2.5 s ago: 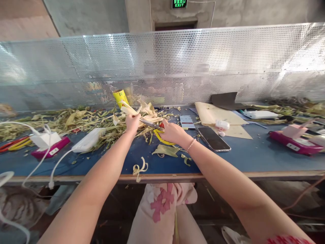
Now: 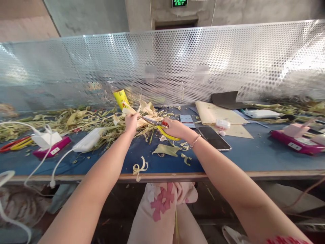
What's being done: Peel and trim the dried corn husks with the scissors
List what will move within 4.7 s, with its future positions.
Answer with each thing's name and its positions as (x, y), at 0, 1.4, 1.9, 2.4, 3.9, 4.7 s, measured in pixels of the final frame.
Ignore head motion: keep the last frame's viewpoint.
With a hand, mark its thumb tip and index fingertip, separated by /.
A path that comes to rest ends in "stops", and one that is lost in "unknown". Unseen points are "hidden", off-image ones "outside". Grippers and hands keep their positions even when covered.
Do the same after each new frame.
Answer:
yellow and red handled scissors: (162, 127) (168, 129) (171, 135) stops
pale dried corn husk bunch: (135, 115) (137, 113) (158, 112) (162, 112) (161, 113) (152, 111)
left hand: (139, 114)/(137, 117) (141, 114)/(140, 115) (163, 122)/(159, 118) (161, 119)/(160, 118) (158, 119)/(157, 117) (153, 113)/(153, 117)
right hand: (160, 128)/(162, 126) (167, 126)/(169, 126) (161, 118)/(161, 117) (163, 112)/(166, 117) (158, 121)/(156, 120) (159, 130)/(147, 131)

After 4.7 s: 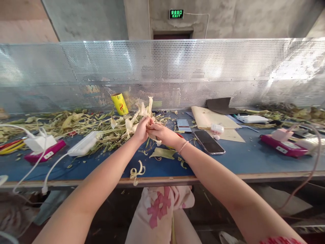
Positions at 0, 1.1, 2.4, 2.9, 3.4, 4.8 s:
pale dried corn husk bunch: (150, 116) (159, 120) (152, 118) (154, 118) (157, 118) (161, 119)
left hand: (151, 117)/(151, 122) (153, 116)/(153, 121) (155, 118)/(153, 120) (154, 117)/(150, 119) (156, 119)/(153, 120) (159, 123)/(155, 120)
right hand: (156, 134)/(145, 135) (161, 117)/(161, 120) (156, 121)/(156, 124) (159, 122)/(163, 127) (155, 125)/(154, 127) (159, 120)/(158, 119)

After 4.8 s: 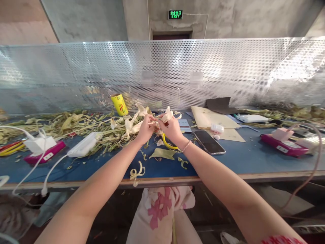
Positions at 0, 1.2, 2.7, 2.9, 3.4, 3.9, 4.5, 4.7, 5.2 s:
left hand: (159, 123)/(155, 121) (161, 127)/(161, 126) (158, 124)/(156, 128) (158, 126)/(154, 130) (159, 127)/(156, 129) (159, 126)/(154, 130) (162, 131)/(156, 134) (162, 129)/(157, 133) (157, 123)/(154, 127)
right hand: (159, 121)/(158, 119) (160, 120)/(158, 120) (160, 128)/(155, 124) (158, 123)/(159, 126) (155, 123)/(159, 123) (158, 122)/(161, 109) (163, 117)/(162, 114) (167, 113)/(169, 115) (167, 114)/(166, 114)

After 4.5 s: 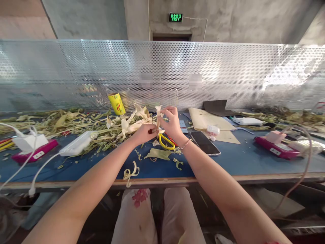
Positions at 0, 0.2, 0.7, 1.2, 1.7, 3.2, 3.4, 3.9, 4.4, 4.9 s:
left hand: (158, 131)/(152, 134) (158, 130)/(153, 133) (153, 123)/(150, 128) (157, 128)/(153, 128) (154, 119)/(153, 126) (155, 124)/(154, 127) (154, 127)/(152, 127) (152, 127)/(152, 123) (157, 123)/(154, 122) (153, 120)/(151, 122)
right hand: (159, 117)/(159, 114) (164, 114)/(165, 115) (163, 114)/(163, 114) (155, 120)/(154, 124) (153, 124)/(157, 122) (155, 122)/(157, 122) (155, 122)/(157, 122) (156, 122)/(157, 121) (158, 121)/(159, 122) (161, 113)/(164, 118)

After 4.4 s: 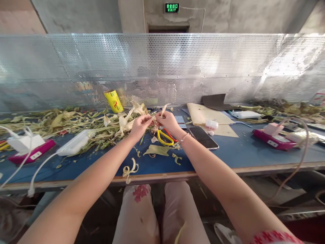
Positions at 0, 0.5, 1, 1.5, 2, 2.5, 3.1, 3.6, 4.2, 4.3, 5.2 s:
pale dried corn husk bunch: (155, 117) (155, 117) (157, 117) (159, 117) (153, 118) (149, 118) (149, 117) (151, 117) (154, 117) (153, 117) (151, 118)
left hand: (154, 120)/(152, 118) (150, 117)/(149, 119) (154, 120)/(151, 122) (153, 118)/(149, 121) (145, 115)/(143, 119) unknown
right hand: (155, 118)/(156, 118) (158, 109)/(162, 114) (158, 109)/(159, 115) (162, 108)/(163, 114) (156, 112)/(160, 117) (150, 115)/(154, 119) (154, 112)/(155, 116) (156, 110)/(156, 114) (163, 108)/(162, 111) (162, 107)/(161, 110) (152, 120)/(151, 121)

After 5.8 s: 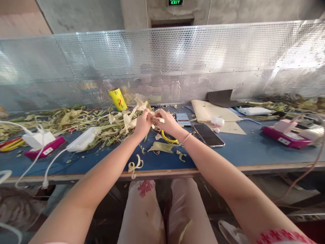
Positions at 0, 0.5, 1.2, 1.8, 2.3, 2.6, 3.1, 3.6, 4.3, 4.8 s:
left hand: (152, 115)/(151, 117) (148, 112)/(148, 114) (149, 111)/(149, 113) (145, 108)/(147, 112) unknown
right hand: (153, 121)/(155, 118) (153, 116)/(156, 118) (156, 111)/(158, 118) (156, 112)/(158, 119) (155, 115)/(157, 123) (157, 112)/(159, 119) (159, 111)/(161, 118) (159, 117)/(160, 121) (157, 113)/(160, 118) (156, 113)/(160, 118)

